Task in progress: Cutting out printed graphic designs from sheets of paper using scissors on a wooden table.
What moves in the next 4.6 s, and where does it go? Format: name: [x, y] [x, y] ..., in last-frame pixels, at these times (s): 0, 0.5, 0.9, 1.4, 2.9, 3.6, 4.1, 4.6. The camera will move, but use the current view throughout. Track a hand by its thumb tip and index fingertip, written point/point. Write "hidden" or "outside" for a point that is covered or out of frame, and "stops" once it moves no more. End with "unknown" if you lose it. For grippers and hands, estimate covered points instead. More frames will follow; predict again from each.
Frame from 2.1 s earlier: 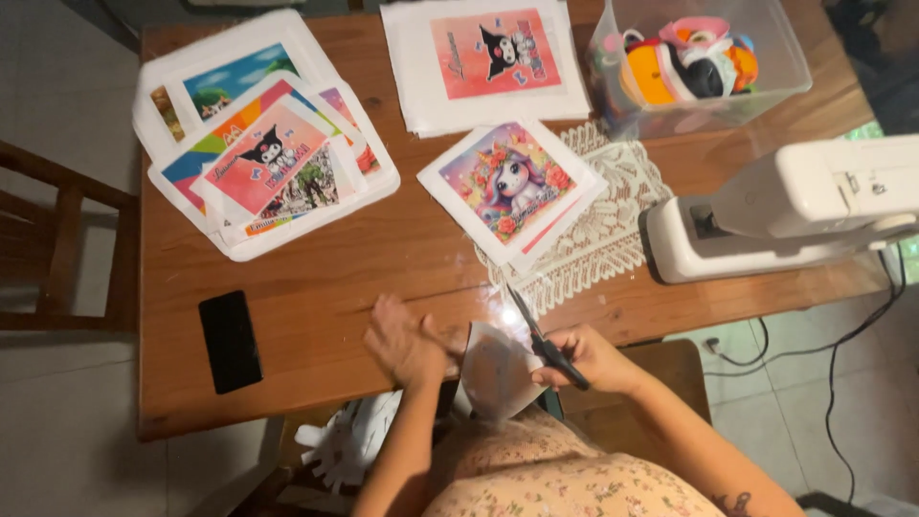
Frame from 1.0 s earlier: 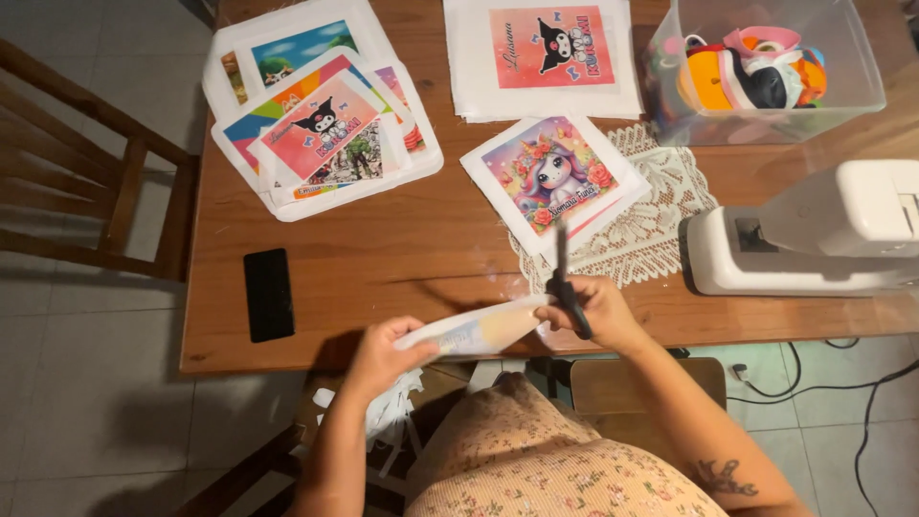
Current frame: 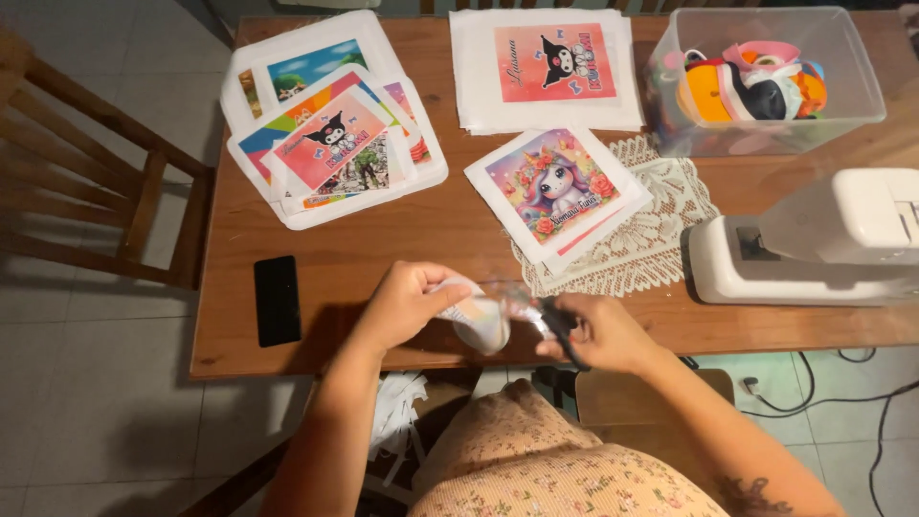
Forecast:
black-handled scissors: [546, 316] [519, 320] [522, 322] [531, 325] [529, 331] [532, 313] [549, 330] [532, 345]
rainbow Bluey print sheet: [477, 316] [485, 365] [477, 357] [479, 369] [450, 373] [450, 352] [310, 116] [342, 135]
left hand: [469, 292]/[473, 286] [488, 330]/[490, 320] [491, 331]/[494, 323] [478, 336]/[481, 329] [483, 342]/[479, 338] [441, 293]/[448, 293] [300, 43]/[298, 51] [400, 192]/[390, 159]
right hand: [543, 351]/[558, 329] [527, 364]/[548, 336] [530, 359]/[559, 339] [543, 359]/[574, 342] [540, 363]/[575, 346] [537, 342]/[557, 343] [544, 360]/[570, 362] [526, 371]/[555, 371]

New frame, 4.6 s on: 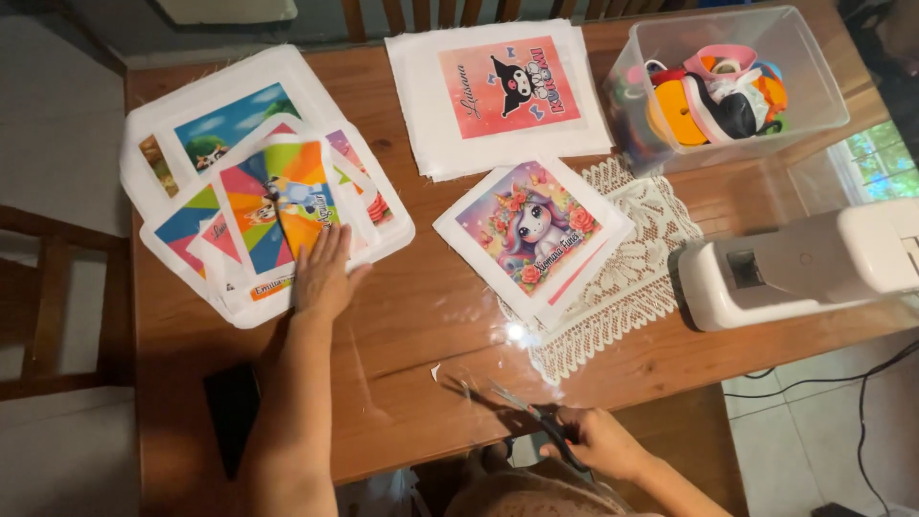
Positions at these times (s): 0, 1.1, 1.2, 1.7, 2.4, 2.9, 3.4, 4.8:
black-handled scissors: [540, 418] [560, 419] [562, 394] [504, 312] [470, 373] [527, 279] [548, 356] [513, 481]
unicorn print sheet: [528, 227] [528, 227] [528, 227] [531, 230] [500, 282] [435, 348] stops
left hand: [363, 261]/[345, 225] [342, 285]/[320, 263] [425, 330]/[426, 301] outside/[373, 500] [449, 360]/[459, 356] [393, 411]/[386, 408] [425, 420]/[418, 419] [457, 452]/[448, 447]
right hand: [539, 451]/[570, 444] [555, 447]/[584, 446] [563, 420]/[574, 420] [530, 331]/[528, 308] [503, 379]/[498, 359] [549, 303]/[552, 276] [549, 375]/[556, 373] [519, 516]/[543, 516]

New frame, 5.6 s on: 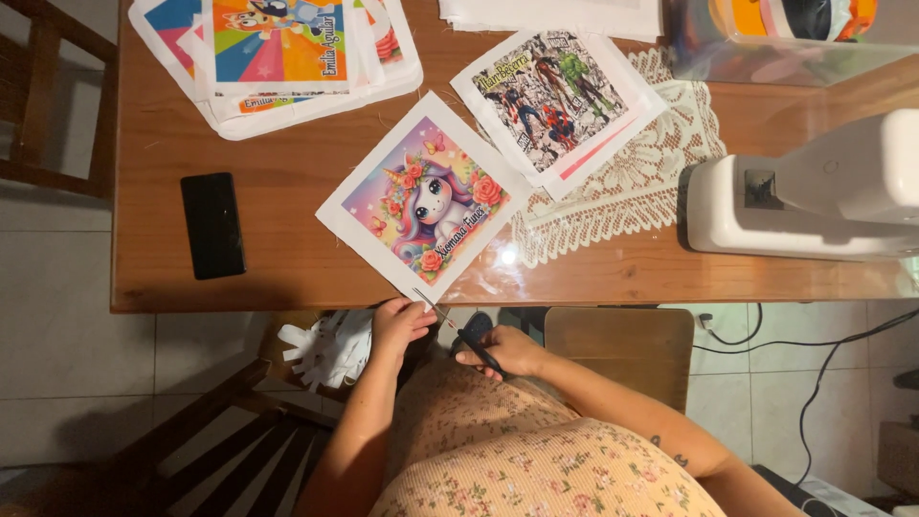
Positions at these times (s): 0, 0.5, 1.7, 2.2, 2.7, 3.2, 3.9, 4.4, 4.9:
black-handled scissors: [461, 333] [461, 333] [450, 320] [441, 314] [428, 307] [418, 302] [407, 296] [401, 290] [393, 286]
left hand: [425, 303]/[421, 300] [425, 304]/[425, 304] [433, 313]/[435, 316] [435, 318]/[439, 316] [436, 319]/[440, 321] [436, 327]/[440, 321] [440, 323]/[444, 322] stops
right hand: [455, 364]/[480, 374] [456, 364]/[485, 372] [445, 353]/[474, 358] [437, 345]/[466, 349] [435, 342]/[456, 345] [423, 336]/[443, 336] [421, 325]/[433, 331] [415, 317]/[423, 325] [406, 313]/[418, 318]

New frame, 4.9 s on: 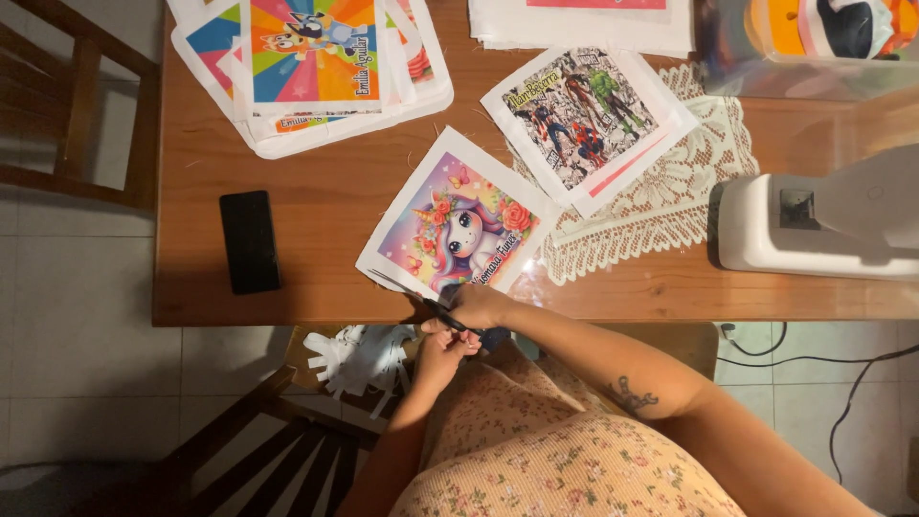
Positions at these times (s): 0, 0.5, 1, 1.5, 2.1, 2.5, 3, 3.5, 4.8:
black-handled scissors: [427, 302] [417, 297] [407, 291] [397, 286] [390, 285] [414, 270] [498, 219] [485, 235] [522, 312]
unicorn print sheet: [458, 233] [458, 232] [459, 231] [459, 235] [459, 235] [458, 237] [458, 237] [458, 239] [448, 213]
long white offcut strip: hidden hidden [461, 334] [457, 335] [455, 336] [415, 328] hidden hidden hidden
left hand: [469, 338]/[473, 342] [468, 343]/[474, 341] [469, 348]/[474, 351] [470, 352]/[473, 354] [474, 356]/[476, 358] [441, 373]/[439, 375] [398, 372]/[399, 375] [426, 313]/[405, 278] [430, 323]/[421, 297]
right hand: [440, 329]/[450, 333] [433, 322]/[444, 328] [417, 316]/[430, 323] [414, 312]/[417, 315] [409, 310]/[412, 317] [431, 281]/[437, 280] [519, 245]/[520, 229] [508, 262]/[514, 243] [513, 335]/[527, 345]

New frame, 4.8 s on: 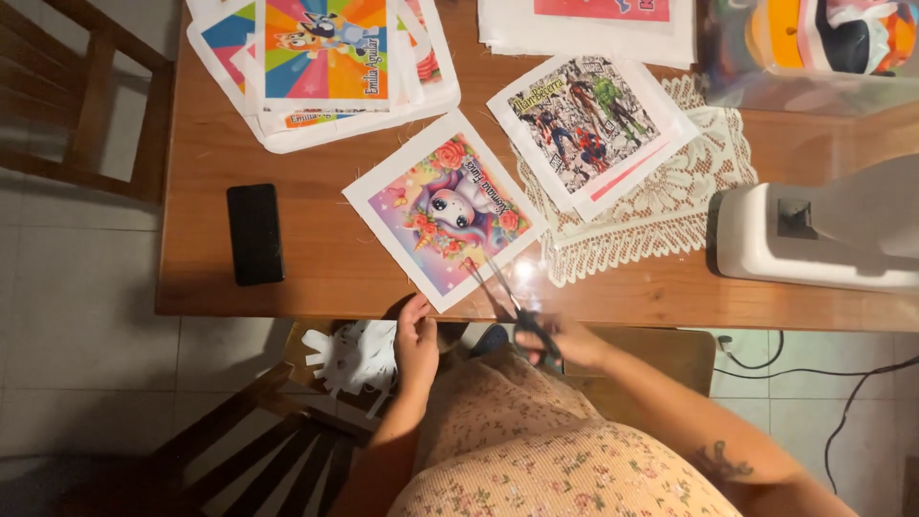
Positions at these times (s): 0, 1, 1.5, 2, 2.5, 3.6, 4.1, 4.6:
black-handled scissors: [520, 313] [520, 343] [545, 333] [533, 345] [488, 336] [469, 328] stops
unicorn print sheet: [449, 214] [458, 209] [441, 240] [431, 201] stops
left hand: [428, 322]/[420, 296] [439, 275]/[434, 238] [454, 294]/[446, 253] [417, 253]/[385, 238] [407, 295]/[398, 289] [432, 302]/[426, 303] stops
right hand: [510, 335]/[524, 346] [517, 377]/[533, 384] [535, 362]/[548, 369] [531, 373]/[546, 381] [496, 353]/[502, 373] [465, 361]/[486, 366] stops

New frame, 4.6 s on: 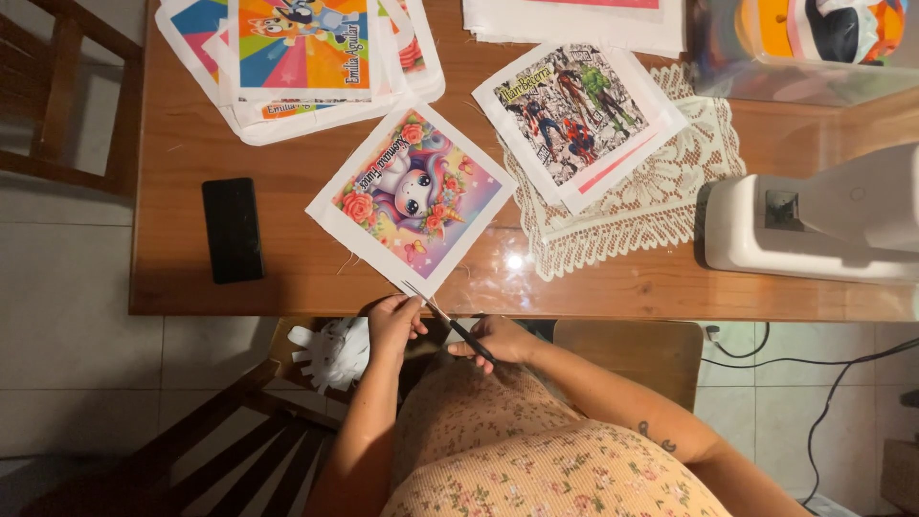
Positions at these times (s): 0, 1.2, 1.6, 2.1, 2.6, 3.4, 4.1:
black-handled scissors: [451, 323] [451, 322] [452, 323] [449, 319] [446, 318] [427, 309] [416, 303]
right hand: [446, 355]/[468, 361] [446, 354]/[469, 360] [446, 354]/[470, 360] [442, 352]/[469, 357] [445, 350]/[472, 353] [431, 342]/[454, 344] [426, 332]/[439, 337]

